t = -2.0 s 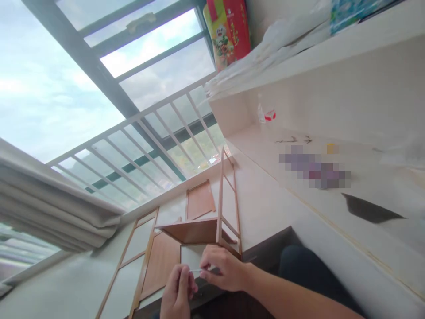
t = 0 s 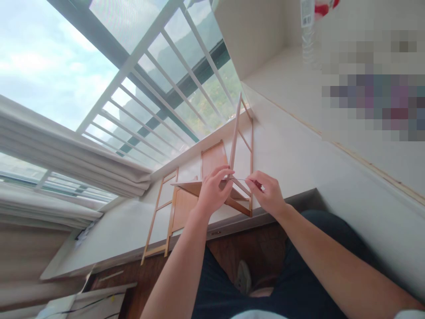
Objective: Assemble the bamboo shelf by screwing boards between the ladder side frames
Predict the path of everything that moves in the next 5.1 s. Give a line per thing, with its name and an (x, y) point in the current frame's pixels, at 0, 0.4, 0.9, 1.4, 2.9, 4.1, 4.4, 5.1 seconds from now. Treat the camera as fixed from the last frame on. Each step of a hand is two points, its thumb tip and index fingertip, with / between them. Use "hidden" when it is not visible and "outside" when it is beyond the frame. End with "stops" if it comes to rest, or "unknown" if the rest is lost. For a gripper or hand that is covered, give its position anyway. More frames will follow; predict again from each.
left hand: (231, 182)/(235, 175) (229, 178)/(233, 178) (230, 180)/(233, 181) (229, 180)/(235, 180) (231, 184)/(231, 162) stops
right hand: (247, 181)/(247, 187) (247, 178)/(245, 183) (247, 180)/(239, 180) (244, 179)/(239, 180) (241, 181)/(237, 182) (244, 178)/(242, 180) stops

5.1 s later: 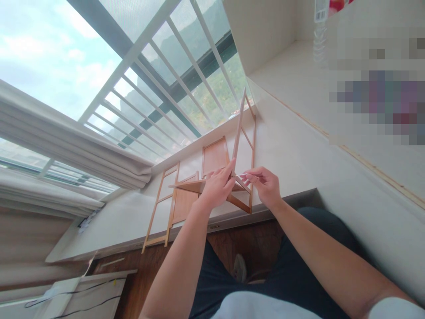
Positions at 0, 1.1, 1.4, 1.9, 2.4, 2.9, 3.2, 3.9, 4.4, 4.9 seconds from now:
left hand: (233, 178)/(235, 160) (236, 177)/(237, 183) (236, 176)/(238, 181) (234, 175)/(236, 179) (234, 176)/(237, 179) (234, 178)/(237, 179) (234, 178)/(237, 181) stops
right hand: (246, 176)/(245, 176) (249, 175)/(244, 175) (245, 177)/(243, 177) (247, 175)/(244, 176) (248, 176)/(243, 177) (249, 176)/(243, 177) (247, 176)/(243, 177) (245, 175)/(251, 184) (246, 174)/(251, 185) (247, 175)/(249, 182)

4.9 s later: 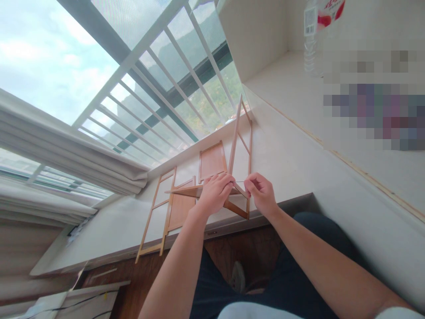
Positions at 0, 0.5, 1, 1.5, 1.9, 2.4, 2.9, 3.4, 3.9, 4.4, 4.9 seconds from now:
left hand: (232, 183)/(235, 188) (232, 183)/(235, 188) (231, 183)/(234, 167) (231, 183)/(238, 183) stops
right hand: (244, 181)/(246, 187) (244, 182)/(243, 185) (244, 182)/(242, 185) (245, 184)/(241, 186) (245, 183)/(240, 184) (242, 183)/(236, 183) (241, 182)/(237, 187) (243, 180)/(244, 194) (243, 180)/(242, 184) (244, 183)/(239, 185) (242, 185)/(237, 185)

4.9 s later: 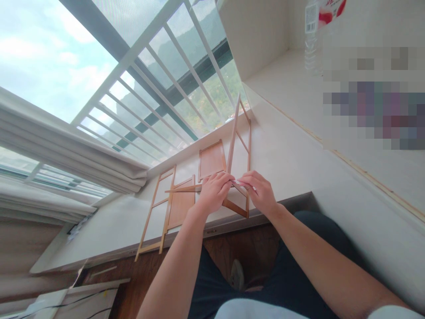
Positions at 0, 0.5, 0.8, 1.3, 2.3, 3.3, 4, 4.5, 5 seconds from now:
right hand: (242, 183)/(236, 184) (240, 182)/(237, 186) (241, 180)/(240, 190) (243, 178)/(241, 191) (242, 184)/(236, 182) (241, 181)/(237, 183) (242, 178)/(238, 184) (242, 178)/(239, 189) (243, 181)/(238, 182)

